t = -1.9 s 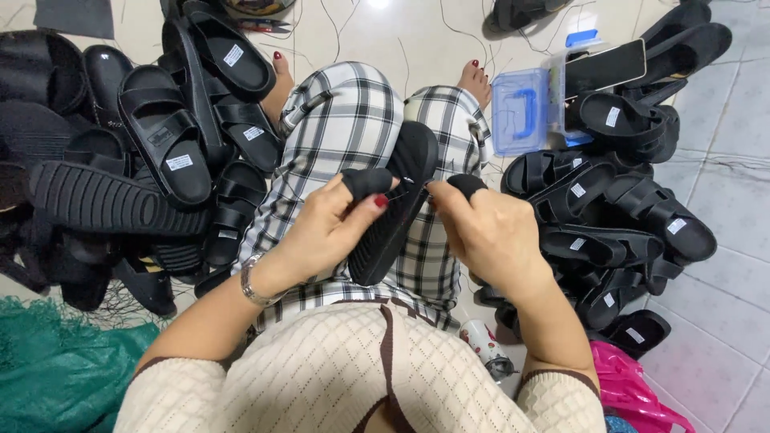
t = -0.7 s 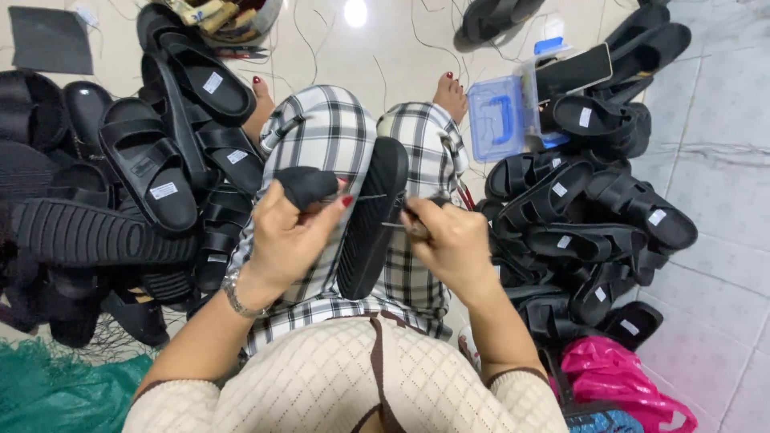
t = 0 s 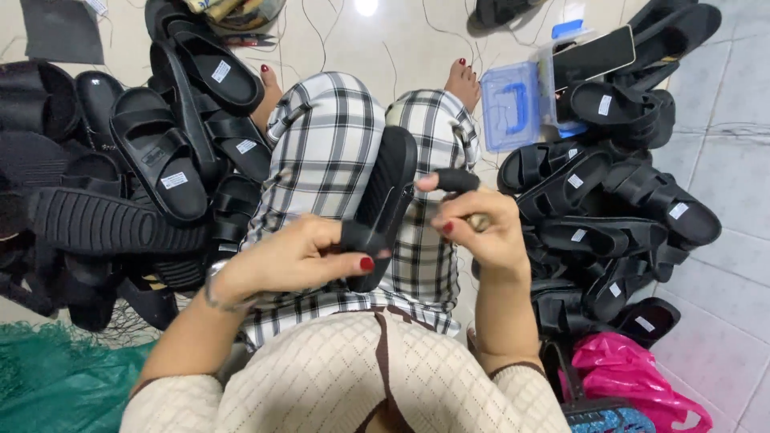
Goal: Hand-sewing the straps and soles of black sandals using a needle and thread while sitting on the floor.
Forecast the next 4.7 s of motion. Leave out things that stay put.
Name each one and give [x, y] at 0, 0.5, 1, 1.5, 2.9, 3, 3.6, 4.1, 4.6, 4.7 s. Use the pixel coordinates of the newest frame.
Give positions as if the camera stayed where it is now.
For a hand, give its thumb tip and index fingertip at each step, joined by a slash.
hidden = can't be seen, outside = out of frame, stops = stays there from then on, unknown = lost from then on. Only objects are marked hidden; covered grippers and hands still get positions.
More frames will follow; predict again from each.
wooden-handled sewing awl: [476, 221] [466, 178] [440, 191] [441, 194] [426, 195] [434, 198] [492, 218] [655, 169] [476, 184] [464, 163]
left hand: [366, 265]/[374, 264] [385, 230]/[351, 251] [318, 176]/[295, 117] [381, 222]/[391, 140] [396, 217]/[379, 200] [398, 216]/[372, 188] [385, 219]/[376, 170] [195, 152]/[172, 156] [375, 239]/[396, 216] [381, 200]/[344, 188]
right hand: [433, 226]/[432, 231] [433, 160]/[433, 171] [445, 202]/[414, 179] [464, 208]/[424, 178] [441, 198]/[422, 187] [492, 217]/[459, 194] [473, 235]/[458, 242] [656, 136]/[676, 101] [475, 169]/[462, 180] [470, 127]/[455, 139]

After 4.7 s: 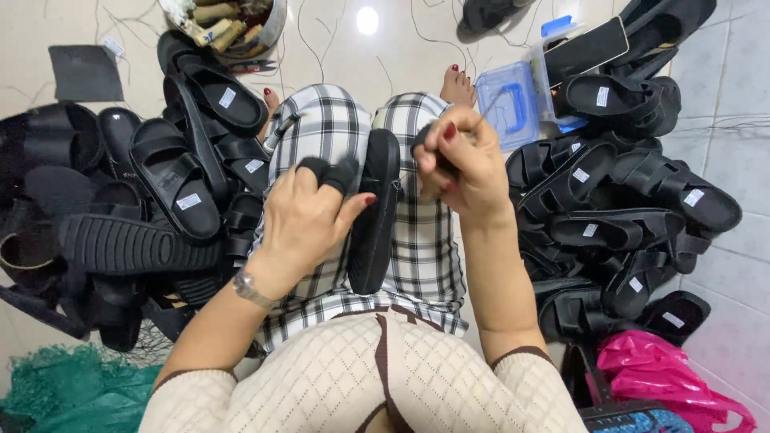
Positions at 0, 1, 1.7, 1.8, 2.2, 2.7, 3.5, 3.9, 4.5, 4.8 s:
wooden-handled sewing awl: [448, 162] [435, 199] [416, 190] [413, 195] [413, 194] [467, 230] [418, 209] [432, 209] [454, 210] [442, 194]
left hand: [371, 204]/[336, 195] [309, 204]/[269, 168] [380, 222]/[386, 143] [368, 209]/[353, 175] [359, 202]/[359, 187] [371, 223]/[348, 175] [351, 194]/[334, 170] [296, 176]/[274, 154] [378, 213]/[334, 233] [368, 222]/[335, 251]
right hand: [449, 126]/[438, 139] [433, 207]/[405, 183] [418, 204]/[398, 183] [414, 197]/[411, 176] [412, 196]/[411, 186] [442, 243]/[437, 204] [429, 186]/[407, 165] [463, 194]/[460, 167] [434, 199]/[427, 212] [413, 180]/[410, 191]

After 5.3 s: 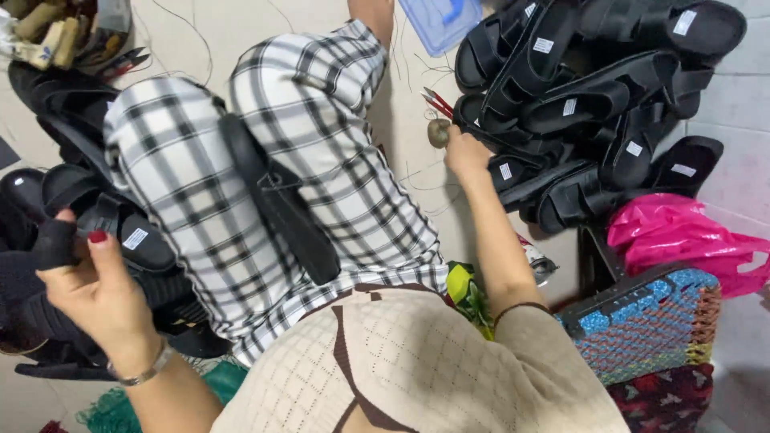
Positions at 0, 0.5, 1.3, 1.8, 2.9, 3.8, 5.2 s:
black sandal with stitched sole: [278, 198] [278, 198] [278, 198] [278, 198] [298, 203] [314, 175] [332, 125]
red thread snips: [439, 105] [424, 90] [331, 145] [240, 229] [231, 242] [407, 23] hidden
left hand: [101, 236]/[72, 219] [134, 201]/[100, 164] [360, 222]/[346, 239] [376, 255]/[361, 267] [272, 184]/[261, 190] [300, 226]/[287, 201] [361, 215]/[325, 203]
right hand: [453, 148]/[454, 134] [434, 98]/[435, 98] [390, 132]/[365, 109] [324, 175]/[304, 165] [319, 174]/[292, 167] [432, 16]/outside [473, 88]/[483, 92]

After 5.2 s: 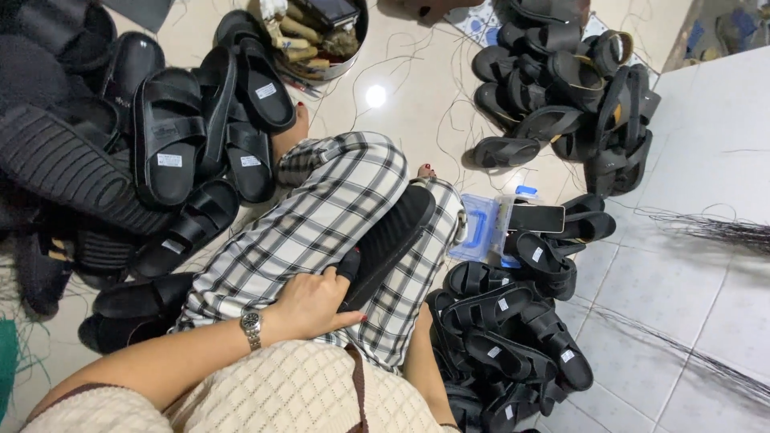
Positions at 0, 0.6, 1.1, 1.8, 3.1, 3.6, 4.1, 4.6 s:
black sandal with stitched sole: [385, 247] [382, 225] [350, 247] [390, 238] [393, 224] [404, 235] [404, 236] [412, 237]
wooden-handled sewing awl: hidden hidden [491, 305] [428, 303] hidden [423, 338] [416, 334] [416, 333]
left hand: [360, 318]/[335, 289] [363, 296]/[341, 281] [280, 239]/[297, 233] [382, 347]/[367, 330] [253, 204]/[249, 181] [368, 335]/[378, 271] [373, 324]/[394, 265] [382, 326]/[360, 291]
right hand: [424, 291]/[422, 298] [448, 293]/[448, 288] [475, 290]/[490, 281] [384, 304]/[404, 293] [416, 351]/[413, 331] [424, 351]/[411, 326] [414, 344]/[397, 314] [417, 342]/[396, 313]

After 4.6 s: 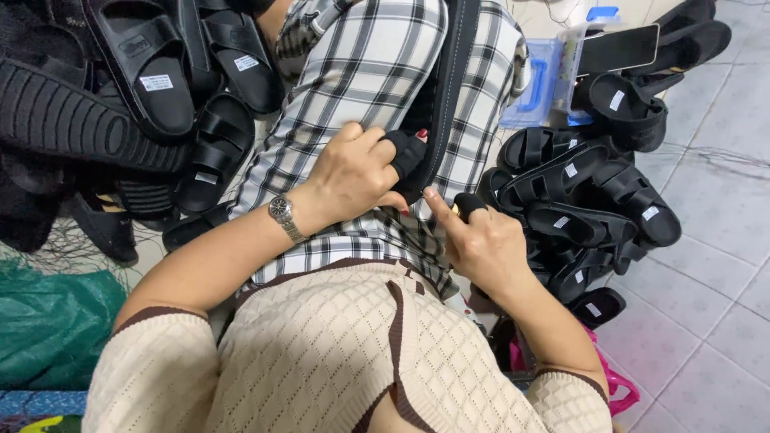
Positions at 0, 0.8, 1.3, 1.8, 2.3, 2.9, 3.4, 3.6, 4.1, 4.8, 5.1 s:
wooden-handled sewing awl: [455, 210] [442, 210] [470, 220] [430, 204] [465, 238] [556, 239] [609, 265] [625, 273] [657, 289] [552, 242] [470, 205]
left hand: [413, 207]/[382, 170] [412, 239]/[392, 120] [350, 328]/[393, 287] [388, 208]/[388, 188] [422, 230]/[390, 165] [419, 212]/[381, 200] [383, 188]/[400, 165] [372, 185]/[381, 169] [296, 127]/[299, 118] [175, 62]/[164, 31] [390, 223]/[414, 121]
right hand: [456, 221]/[428, 191] [424, 223]/[413, 201] [404, 262]/[385, 242] [426, 206]/[421, 191] [433, 244]/[438, 223] [533, 230]/[539, 236] [514, 228]/[523, 191] [476, 209]/[471, 205] [653, 273]/[657, 278] [482, 222]/[483, 189] [456, 218]/[441, 187]

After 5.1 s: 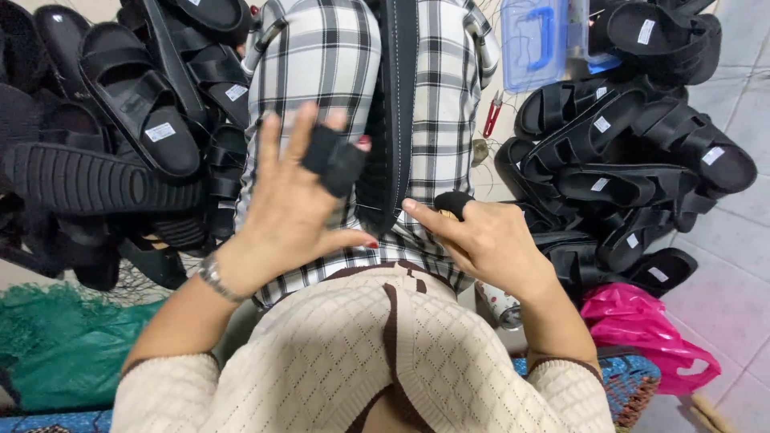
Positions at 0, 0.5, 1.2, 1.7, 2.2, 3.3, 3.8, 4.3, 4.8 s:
wooden-handled sewing awl: [445, 215] [447, 218] [426, 215] [412, 214] [418, 222] [448, 232] [442, 233] outside [440, 252]
left hand: [372, 242]/[368, 141] [396, 222]/[391, 147] [386, 215]/[385, 148] [343, 255]/[357, 243] [393, 231]/[362, 212] [401, 231]/[378, 178] [389, 232]/[366, 180] [211, 182]/[194, 204] [351, 257]/[362, 259]
right hand: [438, 228]/[411, 201] [455, 247]/[417, 195] [425, 224]/[403, 202] [421, 219]/[411, 203] [428, 226]/[404, 211] [418, 233]/[419, 226] [445, 246]/[428, 222] [758, 228]/outside [410, 245]/[400, 253]

